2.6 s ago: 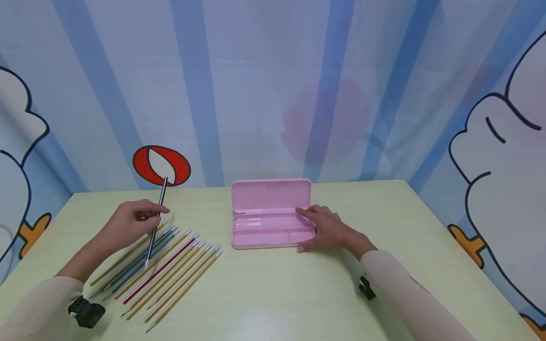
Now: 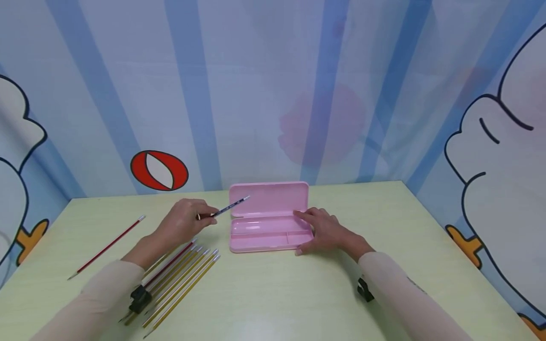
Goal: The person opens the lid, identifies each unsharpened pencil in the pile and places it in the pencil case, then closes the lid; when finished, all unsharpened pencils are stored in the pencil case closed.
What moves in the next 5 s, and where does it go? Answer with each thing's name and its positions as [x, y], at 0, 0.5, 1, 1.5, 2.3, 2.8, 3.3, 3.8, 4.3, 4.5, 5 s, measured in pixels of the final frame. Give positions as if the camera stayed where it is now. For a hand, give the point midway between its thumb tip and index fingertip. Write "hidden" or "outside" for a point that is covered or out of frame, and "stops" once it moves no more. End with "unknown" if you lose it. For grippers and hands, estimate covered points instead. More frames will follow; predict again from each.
dark blue striped pencil: [218, 213] [225, 212] [243, 218] [256, 223] [270, 227] stops
left hand: [222, 215] [231, 212] [247, 216] [261, 220] [275, 222] [277, 221] [274, 217] [252, 213] [216, 217] [202, 218] [174, 222]

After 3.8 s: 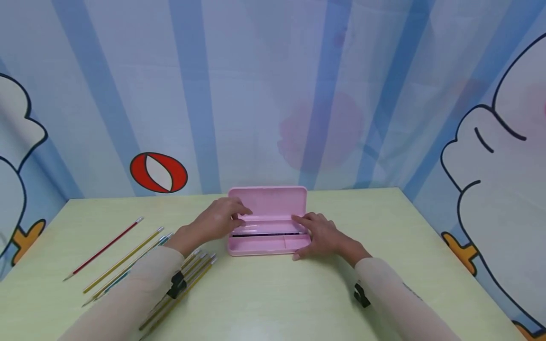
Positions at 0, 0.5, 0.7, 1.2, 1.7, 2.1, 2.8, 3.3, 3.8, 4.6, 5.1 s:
yellow unsharpened pencil: [125, 260] [125, 260] [125, 260] [125, 260] [125, 260] [125, 260] [125, 260] [124, 260] [125, 259] [122, 254] [140, 240]
left hand: [250, 216] [214, 219] [200, 220] [172, 224] [154, 236] [151, 241] [150, 244] [148, 246] [149, 245] [146, 239] [164, 229]

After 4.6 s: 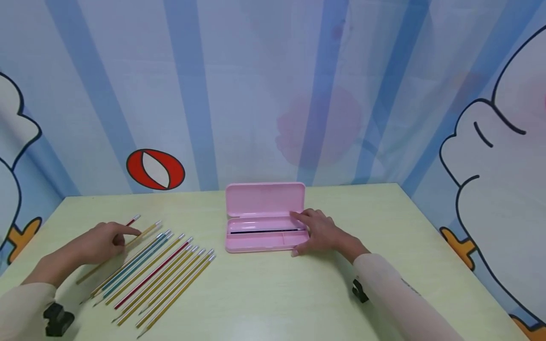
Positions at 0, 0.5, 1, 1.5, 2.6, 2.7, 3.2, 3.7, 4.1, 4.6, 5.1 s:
yellow unsharpened pencil: [119, 252] [137, 238] [158, 239] [178, 238] [221, 230] [225, 230] [244, 228] [253, 228] [261, 230] stops
left hand: [144, 236] [161, 227] [180, 227] [198, 228] [234, 222] [238, 221] [254, 220] [262, 220] [269, 223] stops

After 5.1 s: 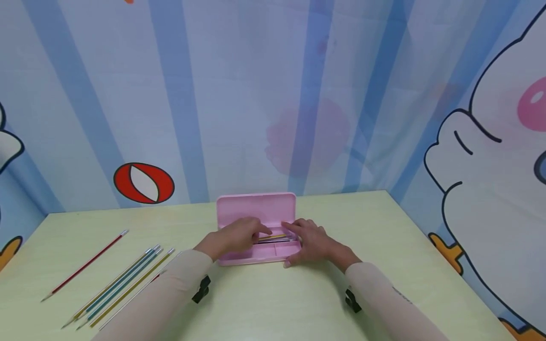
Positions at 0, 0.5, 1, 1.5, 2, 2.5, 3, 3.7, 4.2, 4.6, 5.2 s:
left hand: [265, 231] [259, 224] [229, 222] [196, 230] [173, 238] [163, 248] [162, 255] [165, 260] [164, 263] stops

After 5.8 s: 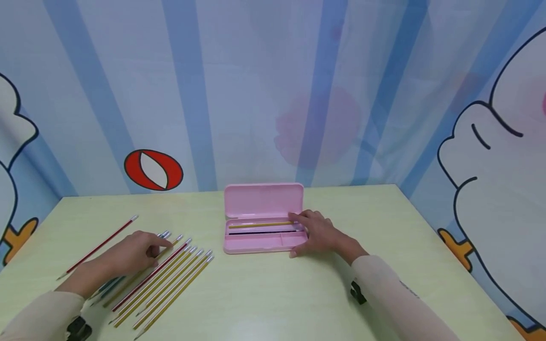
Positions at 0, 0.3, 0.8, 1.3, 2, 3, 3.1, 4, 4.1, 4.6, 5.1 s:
yellow unsharpened pencil: [143, 270] [143, 270] [143, 270] [144, 270] [143, 269] [167, 248] [171, 246] [218, 240] [222, 239] [239, 234] [253, 231]
left hand: [174, 249] [174, 248] [173, 247] [174, 247] [175, 246] [195, 229] [199, 229] [237, 229] [241, 228] [255, 224] [262, 224]

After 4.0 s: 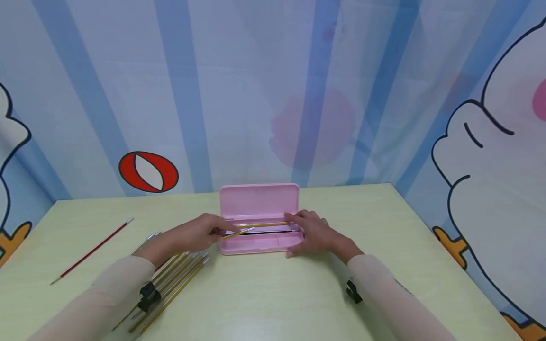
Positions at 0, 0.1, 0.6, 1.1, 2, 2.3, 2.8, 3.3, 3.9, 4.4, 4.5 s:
yellow unsharpened pencil: [214, 242] [218, 240] [236, 235] [249, 232] [260, 231] stops
left hand: [233, 230] [237, 229] [252, 225] [258, 224] [272, 224] [273, 224] [274, 224] [272, 221] [257, 217] [234, 218] [230, 219]

